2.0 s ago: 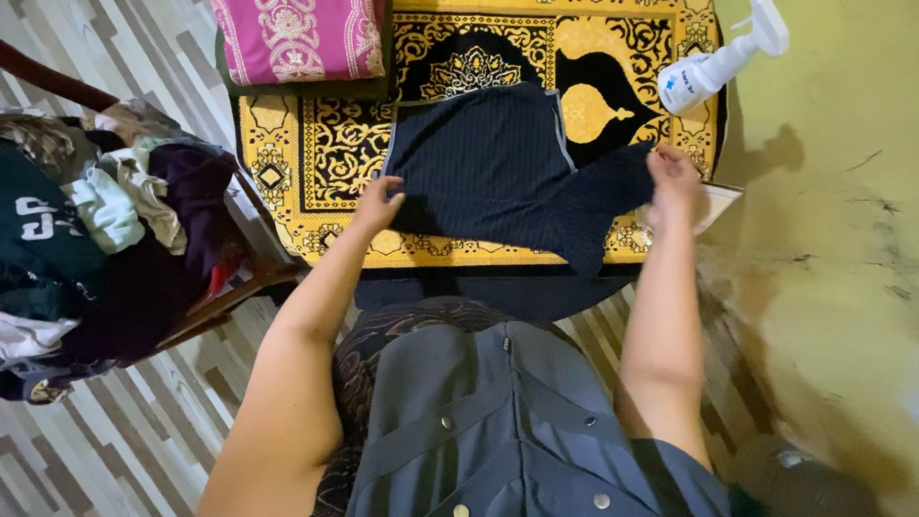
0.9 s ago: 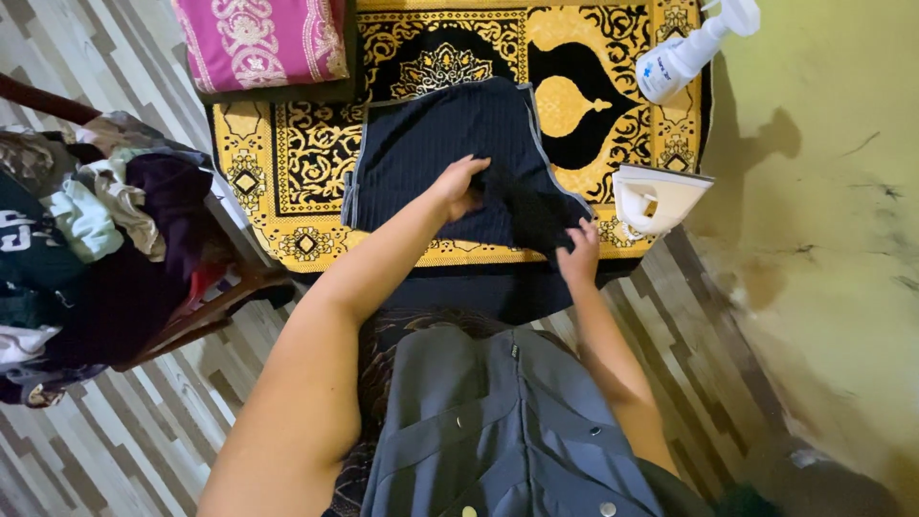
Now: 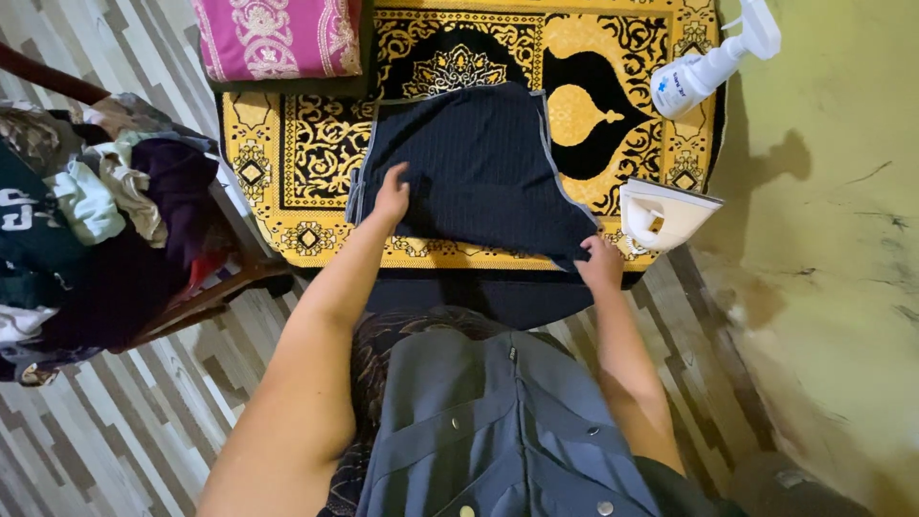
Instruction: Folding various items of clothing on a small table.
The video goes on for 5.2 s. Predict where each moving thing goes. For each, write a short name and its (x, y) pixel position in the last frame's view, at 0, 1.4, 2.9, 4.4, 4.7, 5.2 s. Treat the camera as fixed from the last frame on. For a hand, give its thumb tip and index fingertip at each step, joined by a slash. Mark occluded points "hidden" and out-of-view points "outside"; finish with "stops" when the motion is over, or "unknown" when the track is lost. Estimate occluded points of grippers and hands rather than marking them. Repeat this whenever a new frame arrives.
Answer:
black ribbed top with grey trim: (474, 172) (479, 180) (499, 129) (482, 224) (476, 192) (475, 186)
left hand: (407, 186)/(406, 164) (383, 219)/(393, 192) (398, 191)/(405, 166) (359, 209)/(360, 207) (363, 175)/(355, 159) (375, 236)/(370, 226)
right hand: (578, 259)/(585, 243) (684, 181)/(643, 159) (573, 186)/(584, 152) (603, 190)/(596, 186) (584, 132)/(592, 115) (589, 256)/(603, 227)

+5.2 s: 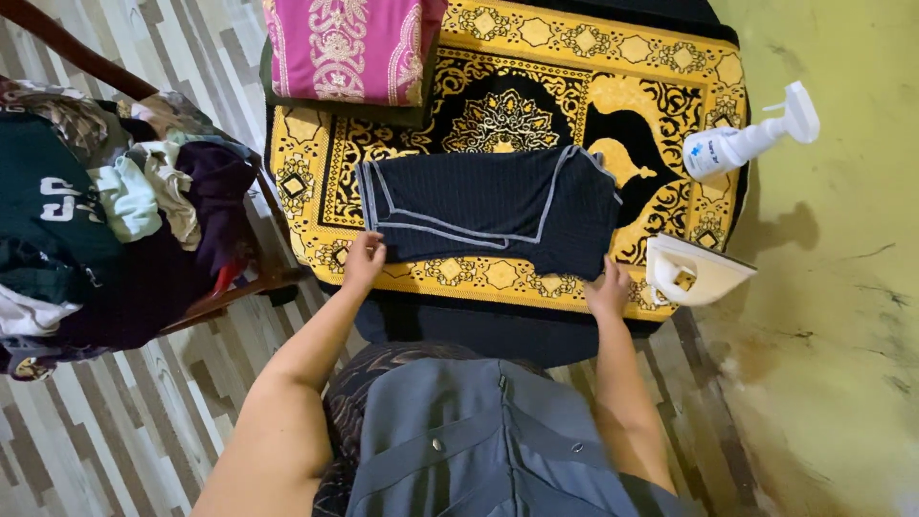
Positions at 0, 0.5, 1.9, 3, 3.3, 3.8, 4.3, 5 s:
black ribbed top with grey trim: (488, 205) (483, 203) (481, 210) (482, 198) (488, 186) (479, 192) (462, 211) (475, 214)
left hand: (384, 245)/(380, 234) (437, 265)/(440, 255) (515, 305)/(510, 278) (491, 264)/(509, 255) (512, 292)/(531, 275) (475, 269)/(484, 255) (340, 183)/(325, 173) (380, 188)/(359, 185)
right hand: (592, 286)/(609, 259) (598, 259)/(597, 244) (520, 285)/(521, 288) (586, 249)/(587, 248) (579, 216)/(585, 205) (605, 209)/(616, 202) (564, 187)/(567, 163) (573, 193)/(580, 169)

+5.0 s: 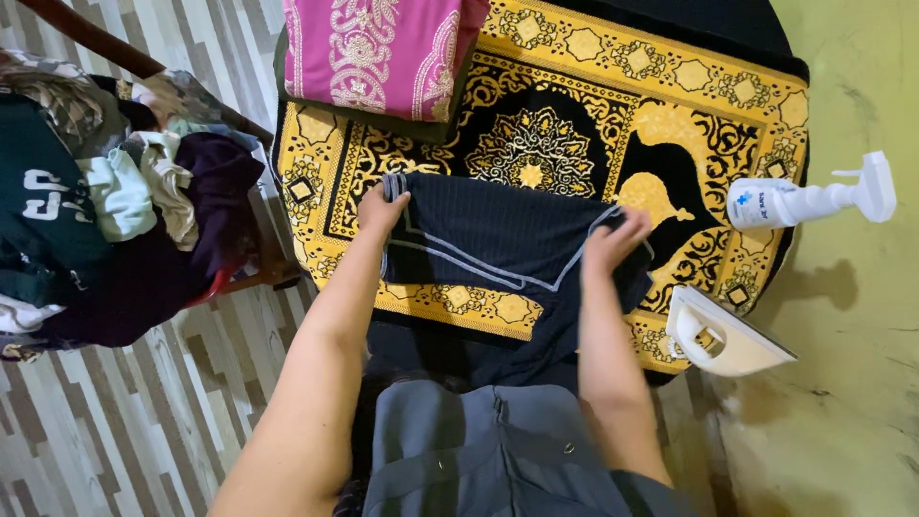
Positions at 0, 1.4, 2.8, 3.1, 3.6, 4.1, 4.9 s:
black ribbed top with grey trim: (505, 237) (540, 237) (537, 235) (530, 239) (542, 253) (543, 253) (519, 241)
left hand: (409, 195)/(387, 188) (464, 283)/(474, 258) (570, 237)/(546, 227) (562, 229)/(541, 218) (517, 266)/(502, 210) (502, 256)/(510, 210) (483, 260)/(483, 243)
right hand: (611, 229)/(624, 207) (578, 359)/(580, 345) (632, 271)/(648, 245) (615, 299)/(630, 286) (633, 312)/(637, 303) (649, 313)/(669, 304) (532, 276)/(545, 239)

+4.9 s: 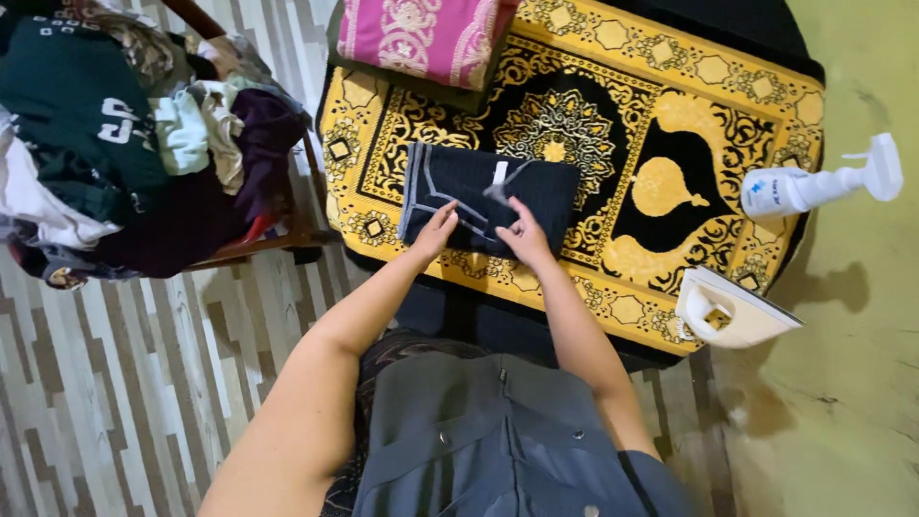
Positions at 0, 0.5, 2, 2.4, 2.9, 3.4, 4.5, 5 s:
black ribbed top with grey trim: (491, 198) (491, 201) (466, 195) (459, 195) (443, 189) (444, 208) (353, 225) (384, 239)
left hand: (456, 216)/(458, 203) (463, 229)/(461, 205) (433, 196)/(440, 210) (457, 224)/(448, 204) (455, 207)/(452, 186) (446, 223)/(426, 216) (419, 219)/(444, 198) (395, 220)/(398, 192)
right hand: (501, 231)/(515, 196) (505, 224)/(520, 200) (465, 220)/(479, 191) (483, 230)/(502, 205) (478, 223)/(477, 221) (498, 223)/(513, 214) (458, 231)/(450, 180) (475, 220)/(474, 204)

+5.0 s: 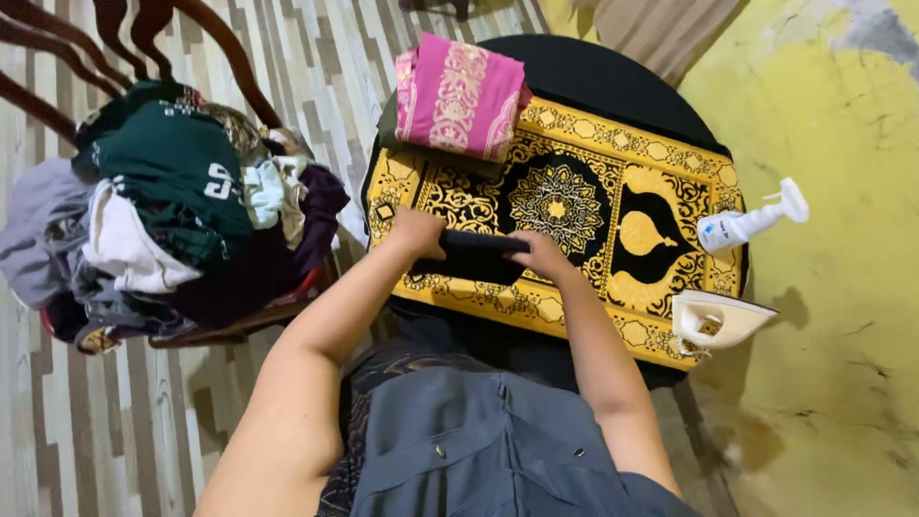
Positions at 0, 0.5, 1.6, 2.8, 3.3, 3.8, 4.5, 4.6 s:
black ribbed top with grey trim: (477, 253) (470, 186) (457, 57) (440, 99) stops
dark green patterned garment: (169, 169) (169, 169) (169, 169) (169, 169) (169, 169) (213, 187) (236, 140) (263, 147)
left hand: (439, 265)/(438, 242) (442, 190)/(432, 158) (466, 110)/(469, 81) (347, 222)/(335, 192) (250, 259)/(221, 228) (238, 267)/(225, 260) (268, 209)/(175, 176) (299, 207)/(214, 162)
right hand: (508, 262)/(504, 249) (518, 195)/(520, 182) (477, 112)/(492, 88) (420, 201)/(430, 170) (360, 209)/(362, 175) (313, 228)/(314, 182) (345, 97)/(308, 84) (368, 109)/(337, 89)

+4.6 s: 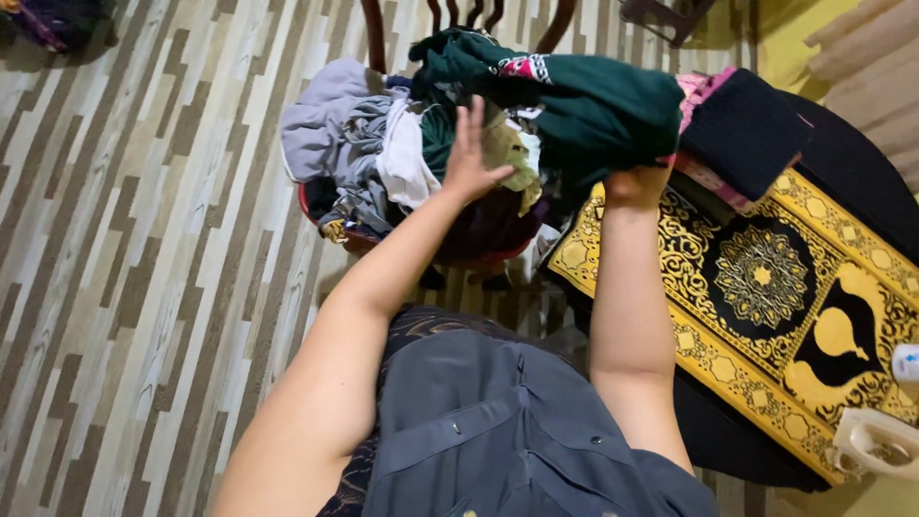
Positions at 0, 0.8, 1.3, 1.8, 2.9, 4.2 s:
dark green patterned garment: (574, 108) (640, 189) (713, 263) (649, 294) (698, 342) (712, 356)
left hand: (512, 170)/(471, 97) (555, 125)/(539, 115) (645, 157)/(656, 147) (609, 214)/(604, 227) (667, 261)/(671, 288) (660, 294)/(655, 303)
right hand: (674, 111)/(652, 81) (804, 222)/(782, 189) (822, 325)/(809, 298) (736, 386)/(746, 382) (725, 334)/(707, 323) (656, 323)/(658, 329)

